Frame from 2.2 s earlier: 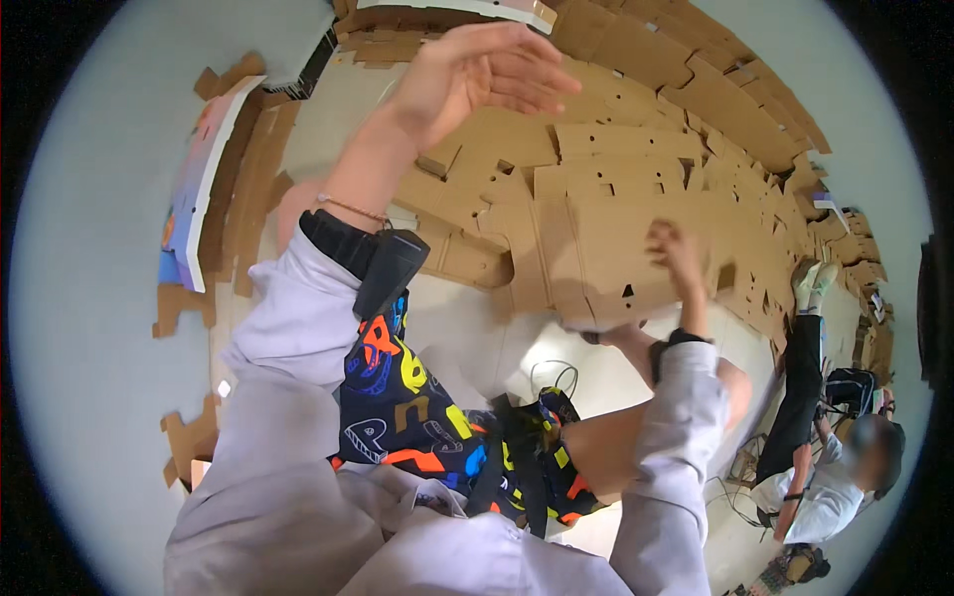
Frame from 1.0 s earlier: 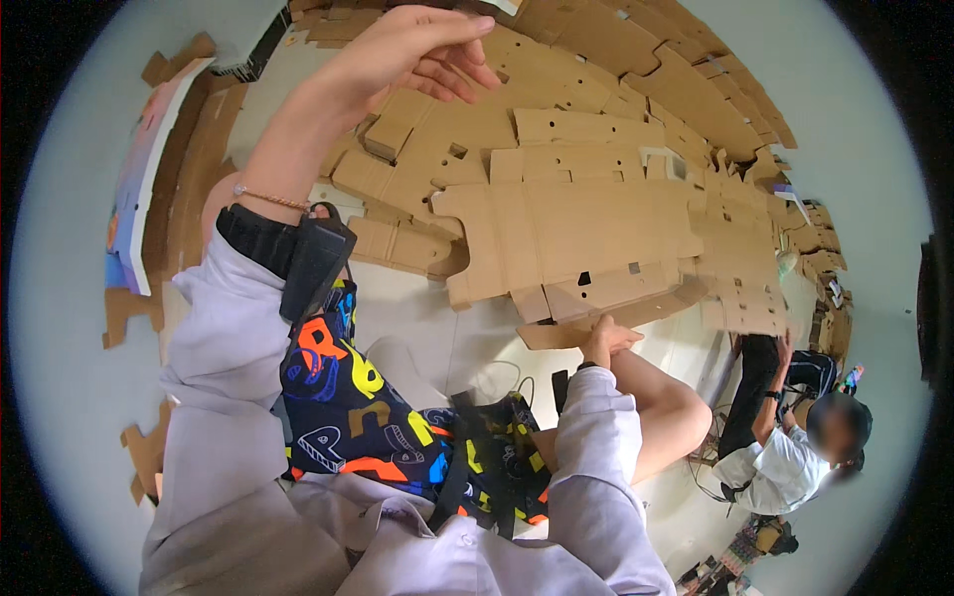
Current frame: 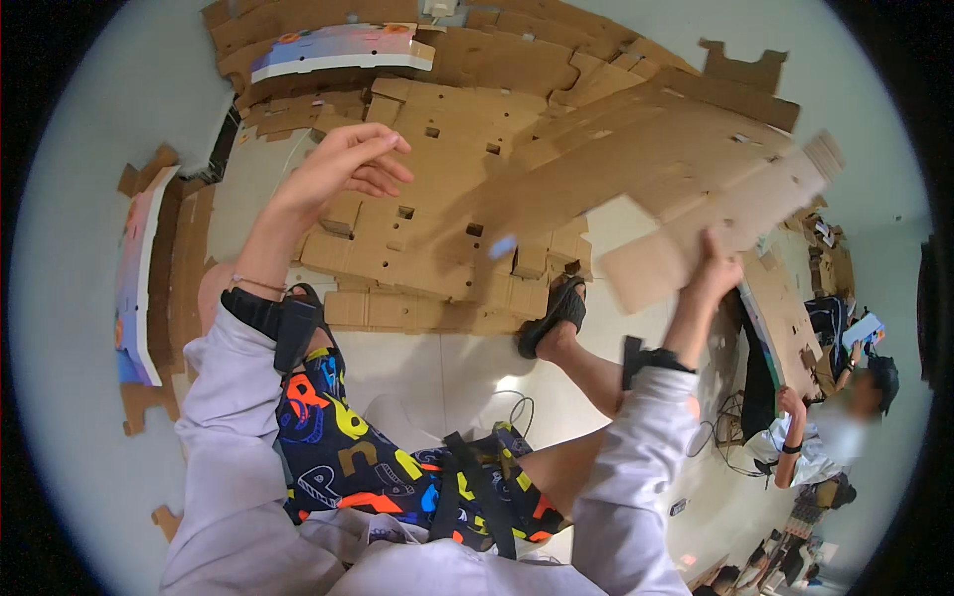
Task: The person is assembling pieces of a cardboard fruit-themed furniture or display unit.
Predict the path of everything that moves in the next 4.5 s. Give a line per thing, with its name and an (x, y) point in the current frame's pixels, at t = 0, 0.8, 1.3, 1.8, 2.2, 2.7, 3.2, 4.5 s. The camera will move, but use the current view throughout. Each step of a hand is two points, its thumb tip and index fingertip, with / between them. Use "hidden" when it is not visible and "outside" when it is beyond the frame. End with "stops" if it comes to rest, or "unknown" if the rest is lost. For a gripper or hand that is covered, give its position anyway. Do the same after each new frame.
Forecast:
flat brown die-cut cardboard sheet: (641, 167) (609, 184) (609, 184) (609, 184) (609, 184) (609, 184) (609, 184) hidden
peach-printed cardboard box blank: (429, 179) (429, 179) (429, 179) (429, 179) (413, 194) (401, 180) (448, 99) (470, 184)
left hand: (393, 134)/(402, 152) (401, 137)/(408, 150) (398, 161)/(404, 171) (412, 203)/(413, 202) (418, 241)/(421, 227) (379, 262)/(368, 251) (372, 183)/(361, 166) (341, 79)/(339, 88)
right hand: (709, 230)/(721, 223) (519, 295)/(520, 294) (576, 290)/(541, 290) (537, 305)/(515, 305) (544, 295)/(526, 297) (543, 244)/(534, 247) (717, 116)/(715, 96) (692, 138)/(672, 167)

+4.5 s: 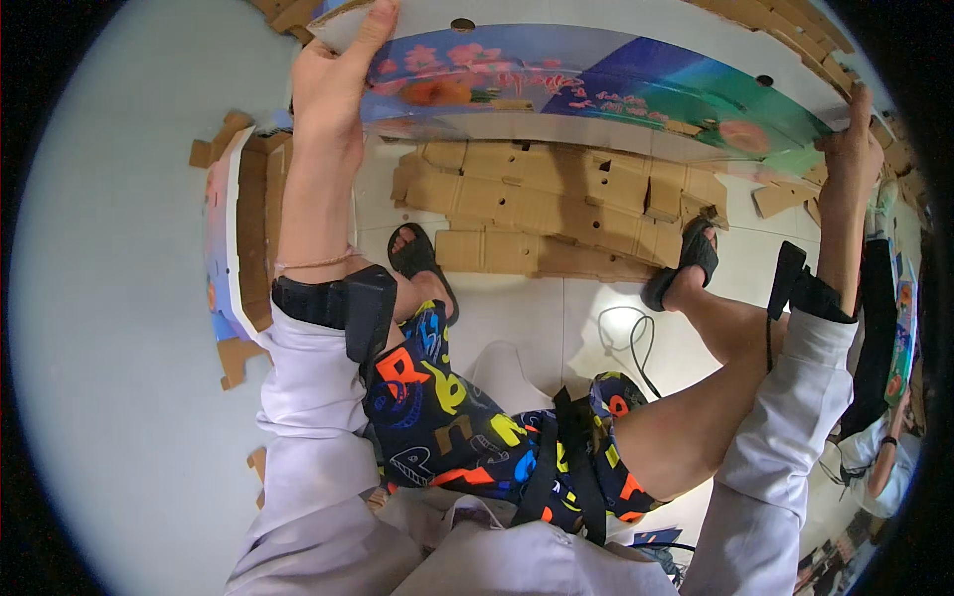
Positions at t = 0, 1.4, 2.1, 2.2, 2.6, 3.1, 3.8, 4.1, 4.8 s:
peach-printed cardboard box blank: (589, 113) (578, 151) (571, 153) (571, 153) (572, 156) stops
left hand: (382, 7)/(391, 18) (424, 6)/(424, 18) (431, 19)/(417, 13) (437, 22)/(422, 12) (438, 40)/(429, 21) (446, 44)/(447, 11) (445, 58)/(435, 38) (446, 60)/(433, 34) (448, 58)/(435, 26)
right hand: (849, 91)/(827, 120) (809, 71)/(800, 74) (797, 62)/(791, 67) (796, 62)/(790, 67) (792, 61)/(788, 71) (790, 61)/(786, 70) stops

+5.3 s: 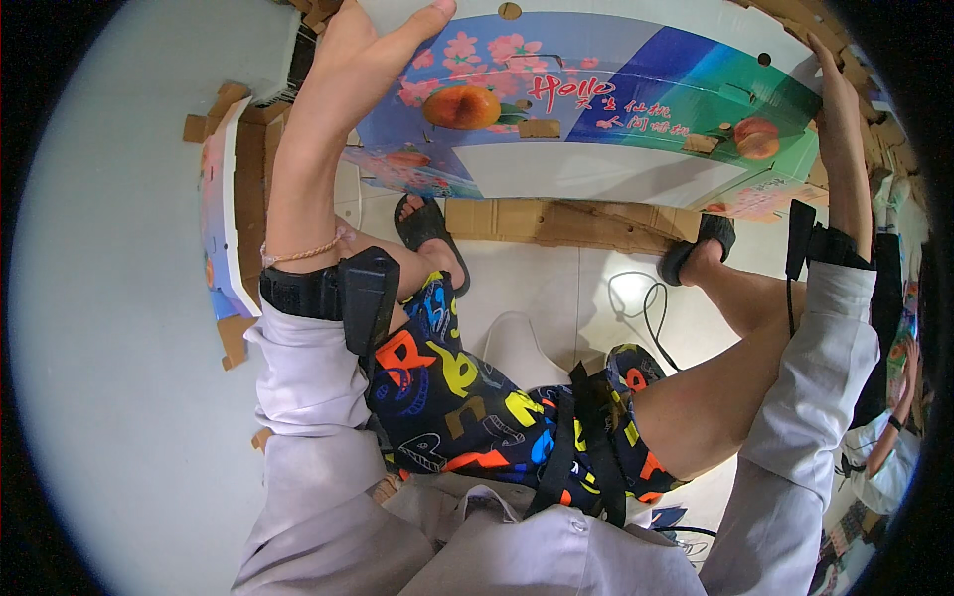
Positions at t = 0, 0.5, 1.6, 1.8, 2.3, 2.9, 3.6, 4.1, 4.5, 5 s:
peach-printed cardboard box blank: (592, 125) (592, 128) (589, 133) (589, 133) (587, 135) (584, 140) (577, 143) (582, 144) (594, 149) (608, 135)
left hand: outside (456, 11)/outside (449, 13)/(430, 3) (450, 16)/(433, 4) (462, 23)/(445, 9) (446, 35)/(415, 25) (449, 10)/(417, 22) (487, 38)/(434, 34) (563, 66)/(518, 60) (558, 21)/(513, 50)
right hand: (815, 41)/(811, 45) (807, 32)/(804, 47) (799, 33)/(793, 49) (797, 34)/(793, 50) (795, 33)/(791, 50) (783, 20)/(783, 34) (789, 21)/(791, 38) (808, 56)/(807, 66) (805, 66)/(788, 65) (656, 147)/(678, 173)

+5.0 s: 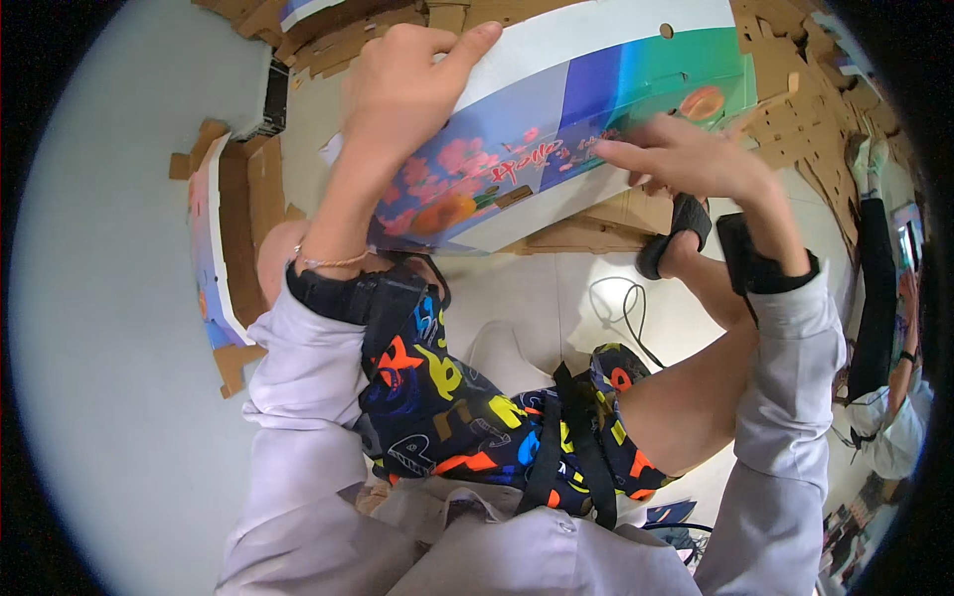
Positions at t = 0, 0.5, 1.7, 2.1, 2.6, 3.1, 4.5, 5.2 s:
peach-printed cardboard box blank: (555, 142) (553, 99) (608, 114) (597, 113) (595, 100) (595, 97) (569, 120) (552, 165)
left hand: (492, 39)/(457, 72) (478, 22)/(487, 70) (617, 101)/(585, 97) (618, 101)/(599, 92) (615, 75)/(595, 89) (608, 68)/(593, 84) (575, 86)/(553, 103) (457, 103)/(456, 114)
right hand: (601, 146)/(633, 168) (601, 81)/(617, 94) (617, 95)/(599, 100) (617, 94)/(611, 102) (614, 83)/(606, 98) (619, 84)/(610, 101) (569, 95)/(574, 90) (607, 95)/(605, 86)

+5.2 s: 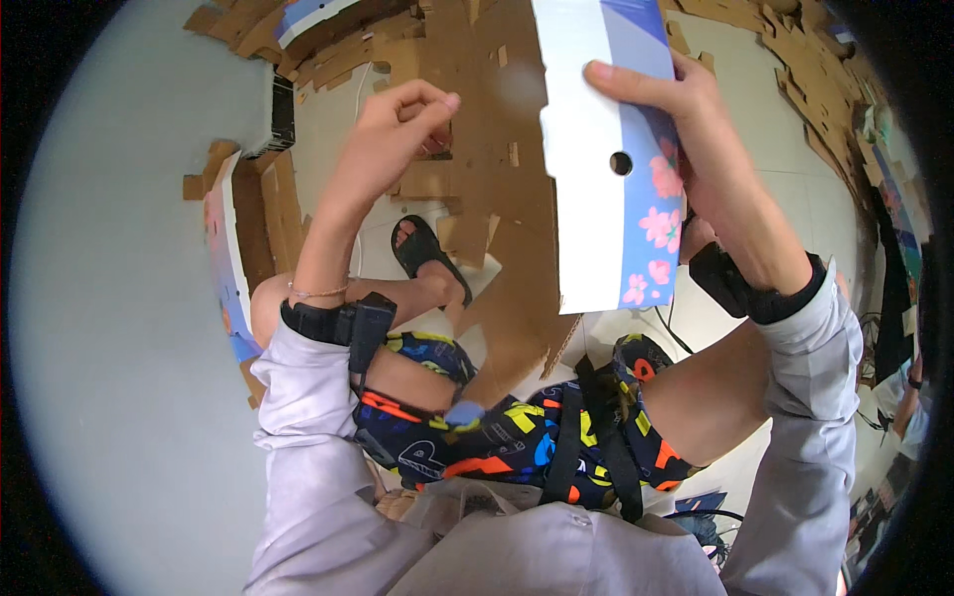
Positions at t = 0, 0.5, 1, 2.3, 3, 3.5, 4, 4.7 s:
peach-printed cardboard box blank: (544, 149) (592, 126) (597, 86) (580, 119) (581, 129) (572, 101) (561, 79) (498, 82)
left hand: (448, 100)/(451, 112) (375, 67)/(378, 60) (328, 68)/(331, 62) (277, 69)/(314, 55) (215, 169)/(240, 146) (340, 97)/(354, 71) (297, 40)/(335, 48) (246, 61)/(295, 56)
right hand: (586, 70)/(590, 65) outside unknown

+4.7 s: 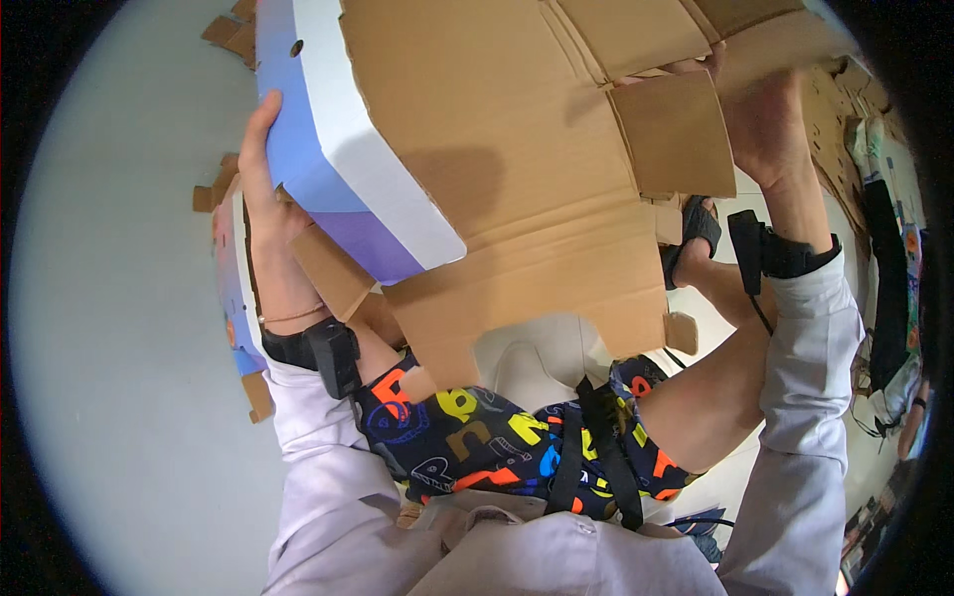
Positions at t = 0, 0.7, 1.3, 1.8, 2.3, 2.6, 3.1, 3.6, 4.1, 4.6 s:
peach-printed cardboard box blank: (499, 127) (544, 144) (560, 133) (565, 142) (566, 149) (571, 152) (565, 130) (705, 93) (770, 114) (770, 114)
left hand: (270, 93)/(311, 91) (318, 76)/(355, 77) (328, 67)/(376, 68) (319, 79)/(367, 70) (329, 77)/(370, 71) (331, 73)/(373, 66) (310, 91)/(347, 80) (323, 71)/(368, 61) (351, 82)/(380, 76) (382, 83)/(402, 72)
right hand: (769, 56)/(704, 36) (698, 32)/(683, 34) (710, 50)/(701, 41) (726, 48)/(705, 35) (725, 48)/(709, 39) (738, 51)/(713, 52) (745, 45)/(721, 43) unknown

